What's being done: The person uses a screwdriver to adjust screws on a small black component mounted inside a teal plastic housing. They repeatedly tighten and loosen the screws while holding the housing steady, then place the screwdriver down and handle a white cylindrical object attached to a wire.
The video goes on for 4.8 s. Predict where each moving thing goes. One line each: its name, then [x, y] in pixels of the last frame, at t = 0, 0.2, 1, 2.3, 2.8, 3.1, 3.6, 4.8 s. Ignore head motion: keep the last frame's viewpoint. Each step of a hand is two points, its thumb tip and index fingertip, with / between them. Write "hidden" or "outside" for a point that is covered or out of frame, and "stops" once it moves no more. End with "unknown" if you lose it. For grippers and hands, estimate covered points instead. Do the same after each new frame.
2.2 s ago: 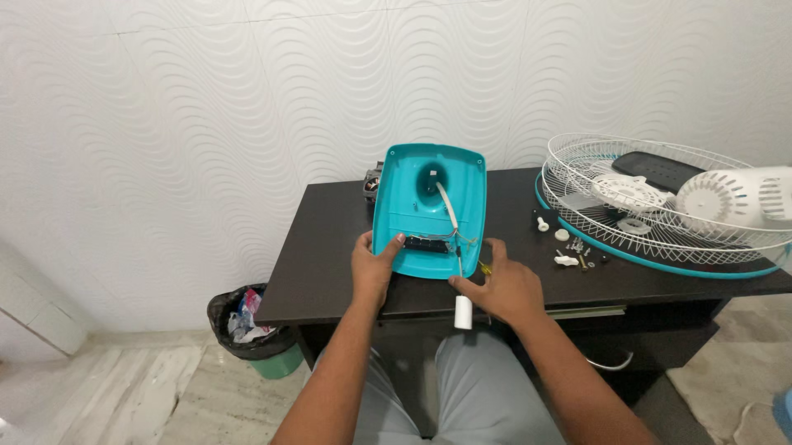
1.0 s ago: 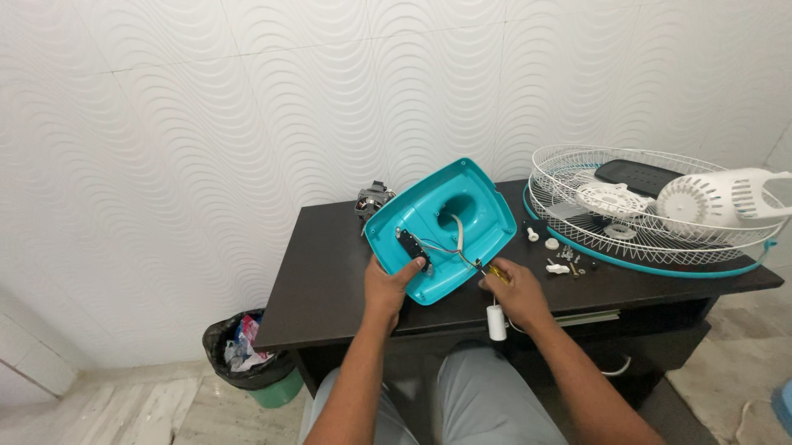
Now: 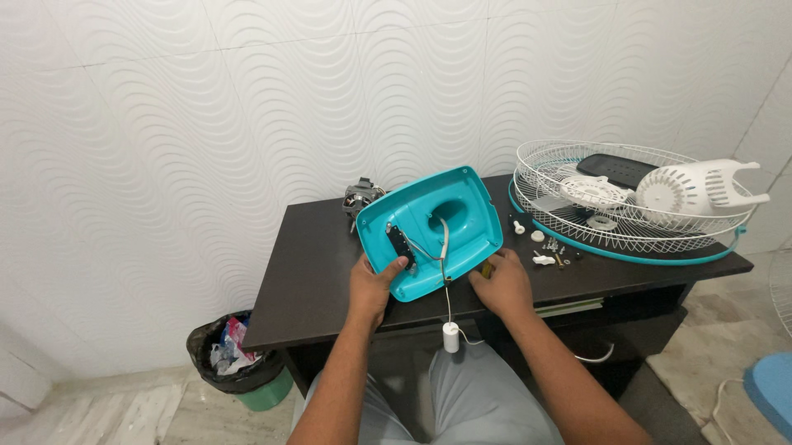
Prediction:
small metal screw: hidden hidden hidden hidden hidden [569, 241] [483, 254] [418, 269]
right hand: [471, 274]/[483, 258] [475, 273]/[483, 260] [569, 238]/[574, 234] [565, 247]/[566, 244] [573, 239]/[579, 245] [573, 238]/[577, 240] [487, 263]/[485, 255] [420, 276]/[422, 267]

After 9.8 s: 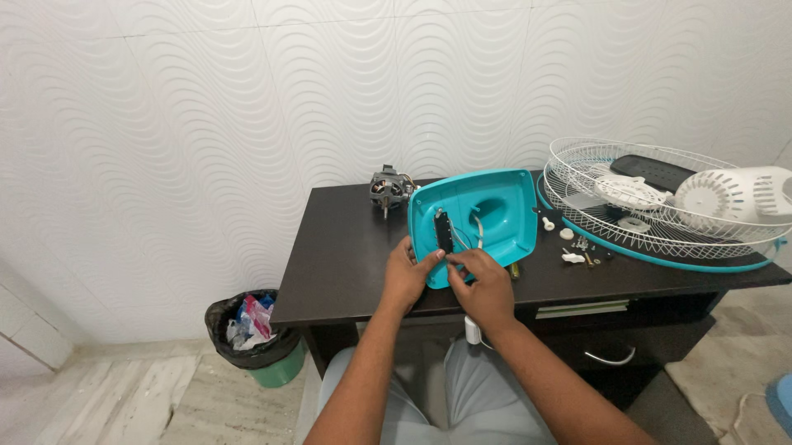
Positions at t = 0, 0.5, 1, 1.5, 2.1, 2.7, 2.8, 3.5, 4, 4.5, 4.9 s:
yellow-handled screwdriver: [515, 269] [515, 269] [515, 269] [515, 269] [515, 269] [515, 269] [515, 269] [514, 268] [508, 272] [514, 265] [538, 271]
right hand: [447, 268]/[448, 256] [447, 267]/[446, 256] [445, 267]/[454, 260] [444, 266]/[452, 265] [448, 268]/[451, 260] [444, 266]/[454, 262] [455, 265]/[461, 261] [495, 272]/[526, 242] [519, 281]/[536, 265] [507, 271]/[525, 270] [558, 269]/[561, 267]

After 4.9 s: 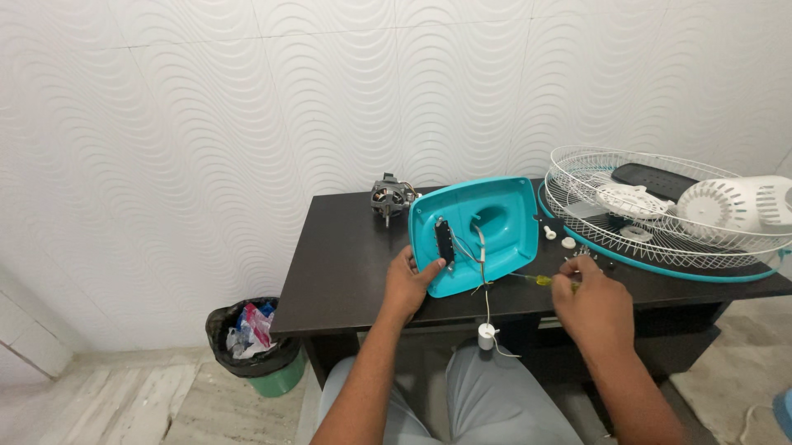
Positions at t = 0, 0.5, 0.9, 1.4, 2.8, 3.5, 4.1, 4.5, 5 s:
yellow-handled screwdriver: [541, 281] [495, 283] [486, 285] [486, 283] [476, 280] [475, 283] [476, 282] [482, 284] [483, 289]
left hand: [444, 262]/[434, 252] [446, 265]/[436, 250] [447, 268]/[436, 251] [446, 268]/[437, 253] [453, 275]/[435, 250] [452, 272]/[435, 249] [454, 273]/[436, 247] stops
right hand: [562, 278]/[564, 276] [493, 290]/[502, 279] [485, 294]/[485, 277] [486, 294]/[486, 276] [475, 284]/[490, 289] [481, 286]/[496, 286] [480, 285]/[490, 276] [482, 290]/[492, 287] [483, 296]/[497, 290]

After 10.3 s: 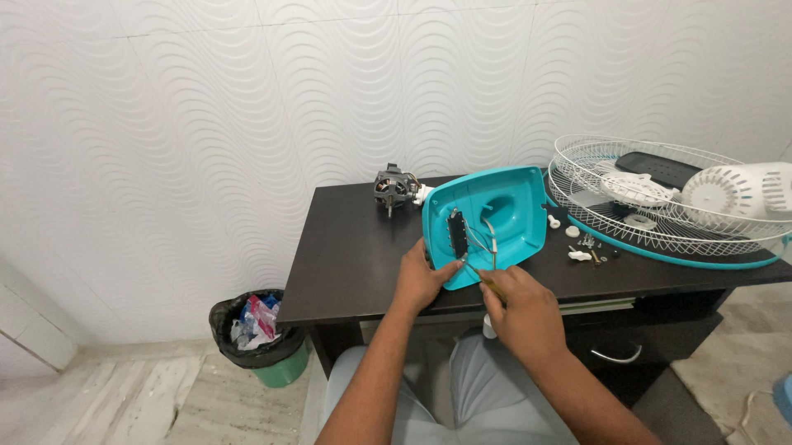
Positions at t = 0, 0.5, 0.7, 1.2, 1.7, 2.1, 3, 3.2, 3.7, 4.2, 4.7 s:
right hand: [482, 289]/[484, 275] [483, 290]/[482, 276] [483, 288]/[487, 275] [486, 284]/[499, 272] [489, 282]/[498, 273] [491, 275]/[498, 278] [495, 284]/[499, 277] [490, 281]/[495, 278] [491, 295]/[502, 280] [489, 282]/[501, 275] [486, 281]/[493, 277]

